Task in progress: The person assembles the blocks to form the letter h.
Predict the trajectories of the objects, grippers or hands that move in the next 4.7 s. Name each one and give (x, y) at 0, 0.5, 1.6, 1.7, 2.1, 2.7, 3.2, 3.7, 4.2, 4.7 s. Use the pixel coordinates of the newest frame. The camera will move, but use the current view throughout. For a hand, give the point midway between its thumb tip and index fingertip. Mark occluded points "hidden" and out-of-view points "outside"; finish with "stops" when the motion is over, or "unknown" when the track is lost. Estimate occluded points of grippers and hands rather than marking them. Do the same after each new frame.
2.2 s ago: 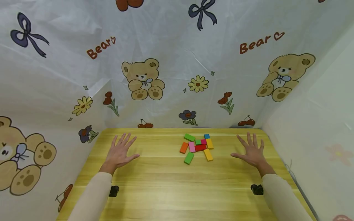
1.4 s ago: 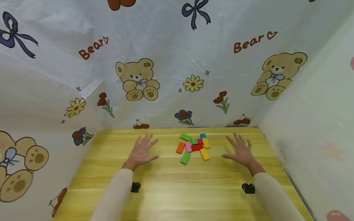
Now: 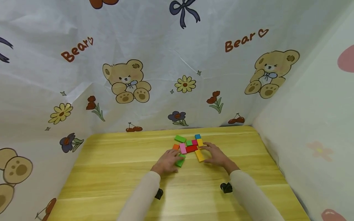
green rectangular block: (180, 161) (180, 161) (180, 161) (180, 161) (181, 162) (173, 163) (157, 167) (141, 176) (133, 185) (129, 192)
left hand: (184, 165) (186, 165) (185, 162) (185, 162) (186, 164) (178, 166) (162, 169) (146, 177) (137, 186) (134, 193)

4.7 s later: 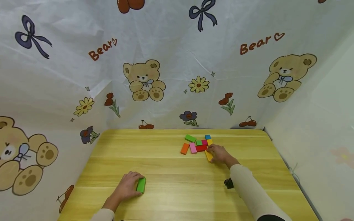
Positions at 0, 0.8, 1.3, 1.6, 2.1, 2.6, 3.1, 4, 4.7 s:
yellow rectangular block: (209, 156) (209, 156) (209, 156) (209, 156) (209, 156) (209, 155) (209, 156) (207, 157) (187, 158)
right hand: (211, 157) (211, 157) (211, 157) (210, 157) (210, 157) (210, 157) (211, 157) (210, 159) (189, 160)

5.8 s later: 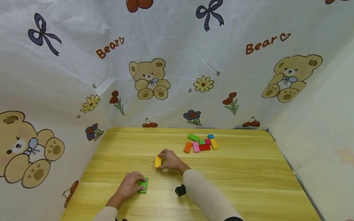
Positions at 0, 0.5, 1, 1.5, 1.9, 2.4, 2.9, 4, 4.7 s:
yellow rectangular block: (158, 161) (149, 166) (146, 169) stops
right hand: (160, 163) (150, 168) (148, 171) (148, 172) (148, 170) (148, 171) (151, 167) (187, 149) (192, 147)

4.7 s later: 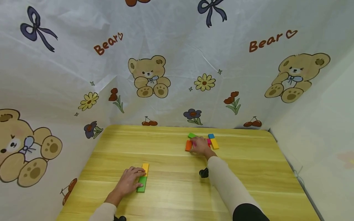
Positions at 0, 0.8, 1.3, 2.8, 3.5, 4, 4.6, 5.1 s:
orange rectangular block: (189, 146) (188, 146) (188, 146) (172, 149) (157, 153) (150, 155) (147, 156) (148, 157)
right hand: (192, 146) (191, 147) (190, 147) (175, 150) (159, 154) (151, 157) stops

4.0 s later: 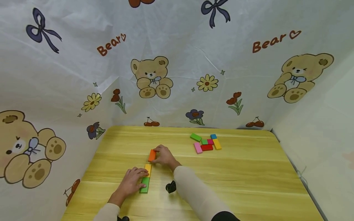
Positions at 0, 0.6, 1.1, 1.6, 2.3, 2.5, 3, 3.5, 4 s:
right hand: (154, 157) (152, 158) (153, 159) (152, 158) (152, 158) (152, 158) (164, 153) (184, 151) (196, 148)

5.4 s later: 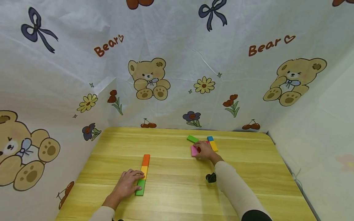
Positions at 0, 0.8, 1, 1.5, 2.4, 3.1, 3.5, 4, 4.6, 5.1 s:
pink rectangular block: (194, 151) (194, 150) (193, 150) (184, 149) (158, 146) (149, 147) stops
right hand: (197, 152) (196, 152) (195, 152) (186, 150) (160, 147) (150, 150) (150, 152) (149, 149) (153, 149) (172, 147)

